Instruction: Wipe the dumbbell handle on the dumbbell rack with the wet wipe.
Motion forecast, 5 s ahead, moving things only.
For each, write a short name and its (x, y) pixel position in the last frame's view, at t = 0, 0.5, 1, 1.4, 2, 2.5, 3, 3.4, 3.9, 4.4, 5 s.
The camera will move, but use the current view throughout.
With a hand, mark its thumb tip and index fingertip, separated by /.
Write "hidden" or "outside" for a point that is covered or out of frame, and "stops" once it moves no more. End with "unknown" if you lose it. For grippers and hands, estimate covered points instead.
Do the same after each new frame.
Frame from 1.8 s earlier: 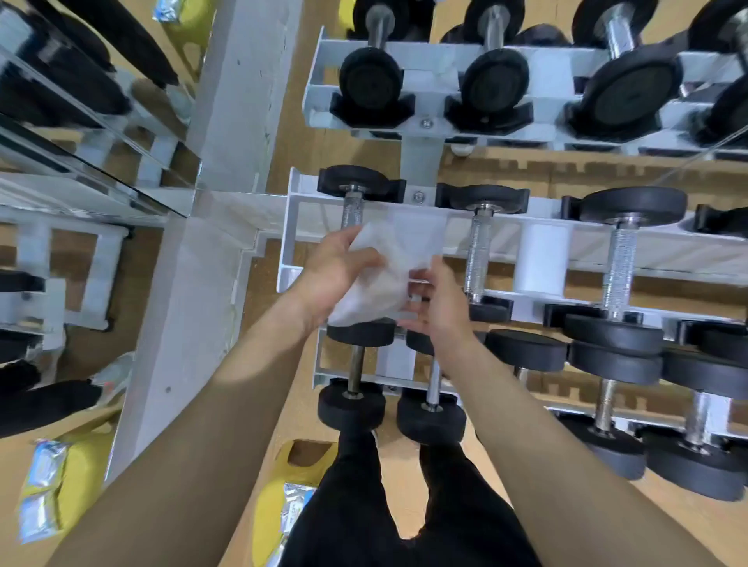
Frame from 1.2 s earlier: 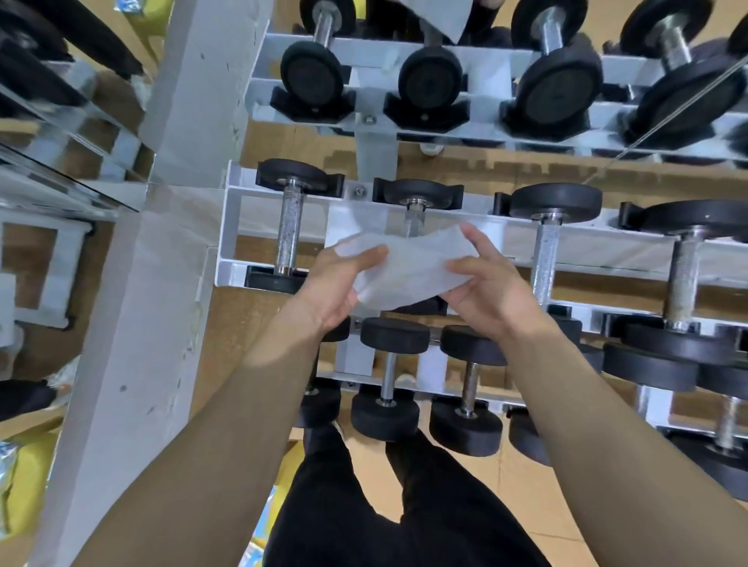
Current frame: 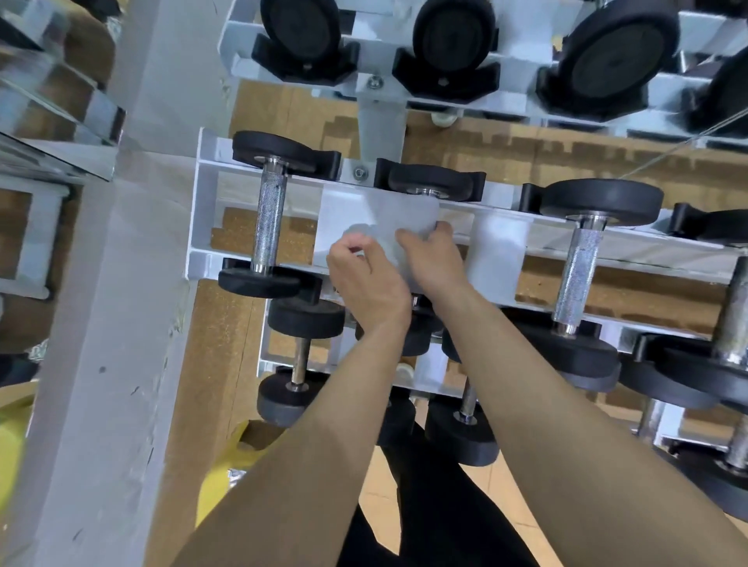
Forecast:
white wet wipe: (401, 224) (411, 239) (414, 237) (417, 227) (404, 233) (424, 241) (440, 250) (432, 254) (432, 242) (430, 234) (426, 241)
left hand: (361, 236)/(366, 238) (364, 234)/(373, 241) (365, 234)/(374, 246) (376, 232)/(383, 241) (366, 209)/(368, 220) (381, 209)/(360, 201) (464, 217)/(444, 228) (462, 226)/(445, 239) (463, 208)/(456, 221) (454, 254)/(434, 257) (469, 260)/(434, 260)
right hand: (400, 233)/(412, 229) (387, 231)/(389, 237) (402, 214)/(384, 223) (394, 245)/(394, 246) (434, 258)/(413, 233) (448, 240)/(448, 228) (466, 272)/(470, 258) (462, 268)/(464, 260) (460, 265)/(459, 259) stops

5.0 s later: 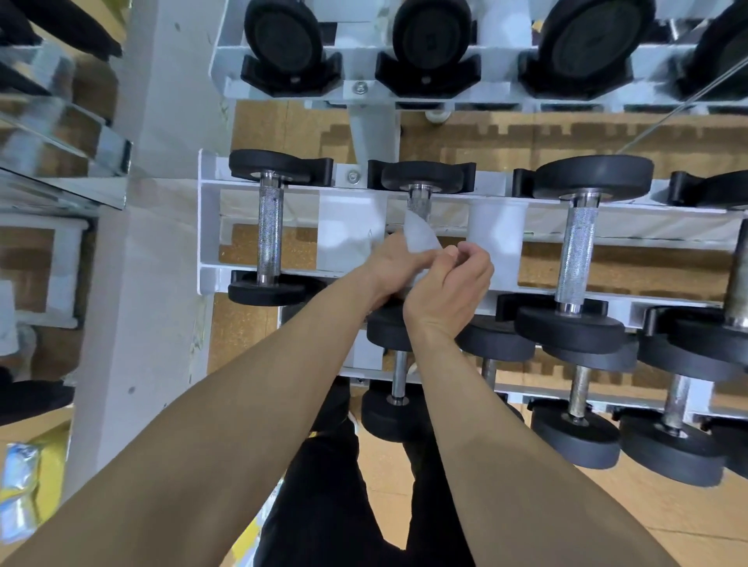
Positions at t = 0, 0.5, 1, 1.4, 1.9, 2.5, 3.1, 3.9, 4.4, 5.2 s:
white wet wipe: (420, 235) (429, 231) (422, 239) (388, 266) (413, 275) (405, 253) (393, 247) (408, 248) (410, 241) (411, 241)
left hand: (462, 249)/(431, 253) (454, 201)/(443, 209) (450, 251)/(437, 254) (386, 271)/(395, 262) (393, 231)/(402, 241) (351, 253)/(350, 225) (354, 250)/(363, 246) (355, 249)/(367, 251) stops
right hand: (453, 251)/(456, 249) (456, 249)/(453, 248) (452, 250)/(456, 248) (461, 248)/(454, 244) (437, 266)/(450, 235) (460, 240)/(462, 225) (380, 215)/(397, 225) (401, 247)/(404, 246) (393, 254)/(396, 253) (389, 243)/(401, 244)

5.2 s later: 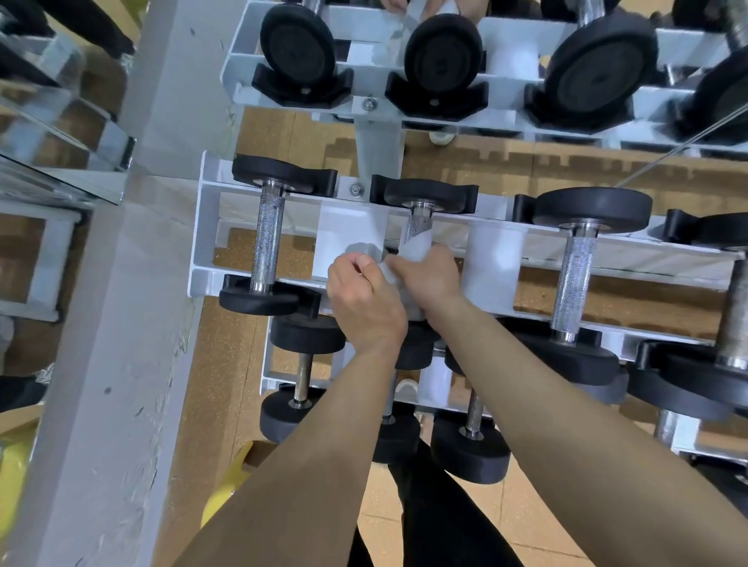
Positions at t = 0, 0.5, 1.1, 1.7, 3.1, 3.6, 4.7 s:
white wet wipe: (409, 257) (408, 266) (415, 277) (492, 429) (574, 281) (544, 267) (563, 273)
left hand: (353, 259)/(366, 267) (357, 259)/(370, 268) (377, 274)/(377, 273) (496, 391)/(498, 378) (525, 276)/(532, 257) (517, 279)/(522, 279) (527, 278)/(528, 285)
right hand: (387, 258)/(399, 260) (377, 249)/(394, 249) (443, 265)/(434, 283) (514, 358)/(504, 371) (632, 285)/(651, 268) (537, 238)/(535, 245) (543, 267)/(540, 268)

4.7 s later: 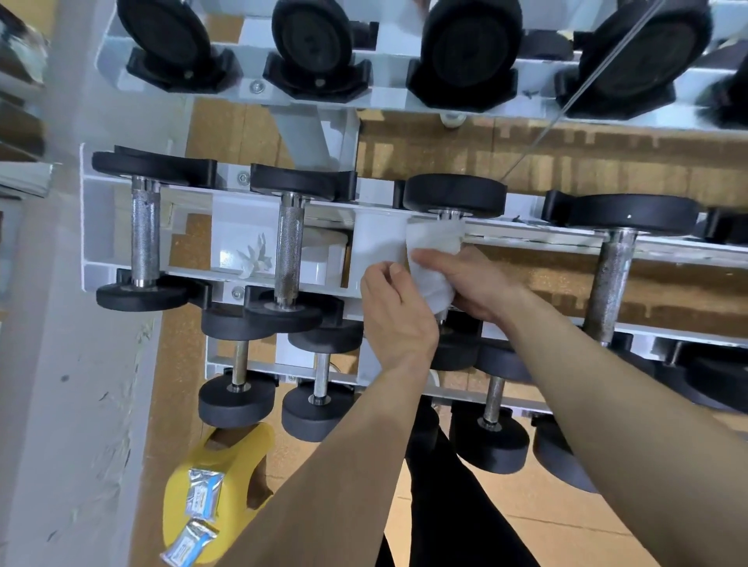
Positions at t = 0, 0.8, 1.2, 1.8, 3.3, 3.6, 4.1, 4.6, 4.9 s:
white wet wipe: (432, 260) (463, 264) (458, 266) (434, 262) (451, 245) (456, 260) (441, 264) (447, 289) (461, 299)
left hand: (388, 266)/(398, 273) (453, 262)/(454, 274) (402, 234)/(401, 244) (382, 265)/(369, 245) (472, 241)/(443, 249) (490, 228)/(471, 239) (435, 282)/(429, 292) (428, 337)/(437, 341) (438, 310)/(457, 301)
right hand: (413, 254)/(412, 255) (464, 285)/(453, 229) (486, 273)/(492, 244) (476, 261)/(510, 233) (491, 286)/(488, 274) (488, 286)/(485, 273) (492, 284)/(487, 274) (478, 275)/(460, 269) (505, 272)/(476, 277)

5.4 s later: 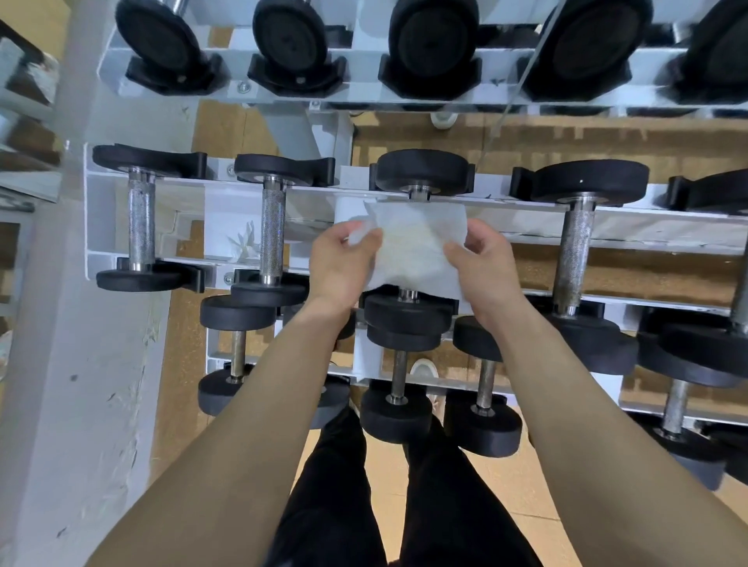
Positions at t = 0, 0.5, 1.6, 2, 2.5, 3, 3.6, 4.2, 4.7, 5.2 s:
white wet wipe: (415, 248) (408, 253) (407, 259) (410, 259) (416, 233) (411, 255) (425, 250) (419, 244) (414, 237) (410, 257)
left hand: (378, 228)/(365, 228) (346, 228)/(344, 225) (358, 253)/(368, 258) (357, 253)/(369, 260) (358, 252)/(373, 260) (373, 244)/(381, 253) (399, 250)/(403, 253) (371, 235)/(371, 250) (365, 228)/(372, 238) (361, 245)/(359, 246)
right hand: (447, 246)/(436, 223) (460, 252)/(479, 230) (383, 241)/(395, 246) (384, 198)/(391, 211) (389, 251)/(395, 257) (392, 192)/(397, 207) (439, 250)/(446, 252) (447, 227)/(439, 236) (463, 204)/(458, 223) (456, 247)/(456, 254)

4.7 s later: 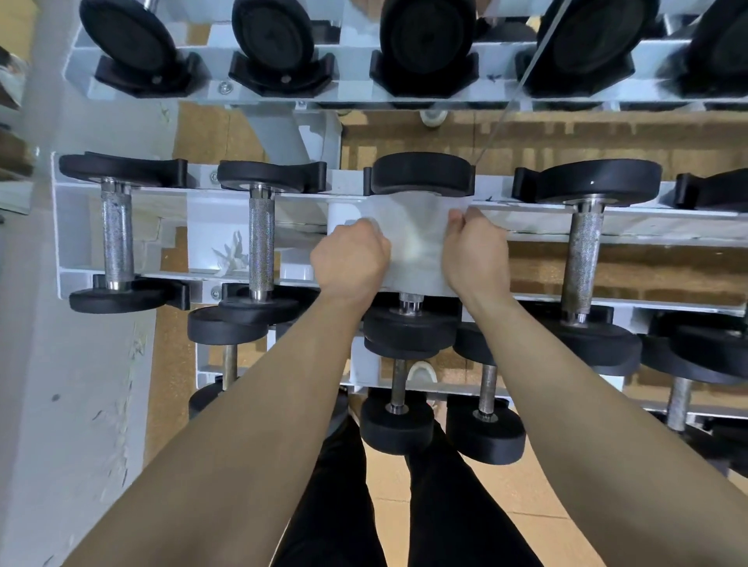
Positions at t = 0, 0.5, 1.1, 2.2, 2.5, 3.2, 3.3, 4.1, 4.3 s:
white wet wipe: (413, 243) (409, 264) (457, 290) (586, 284) (582, 258) (599, 245) (605, 250) (587, 242) (596, 249)
left hand: (360, 236)/(368, 246) (357, 254)/(354, 255) (399, 284)/(385, 295) (495, 259)/(487, 234) (513, 244)/(504, 232) (613, 224)/(586, 241) (627, 221)/(602, 235) (603, 235)/(581, 236) (620, 233)/(592, 230)
right hand: (464, 207)/(459, 228) (458, 253)/(458, 260) (499, 240)/(473, 252) (721, 239)/(693, 267) (673, 227)/(653, 240) (627, 291)/(617, 282) (628, 291)/(620, 282) (627, 297)/(618, 288) (626, 295)/(616, 289)

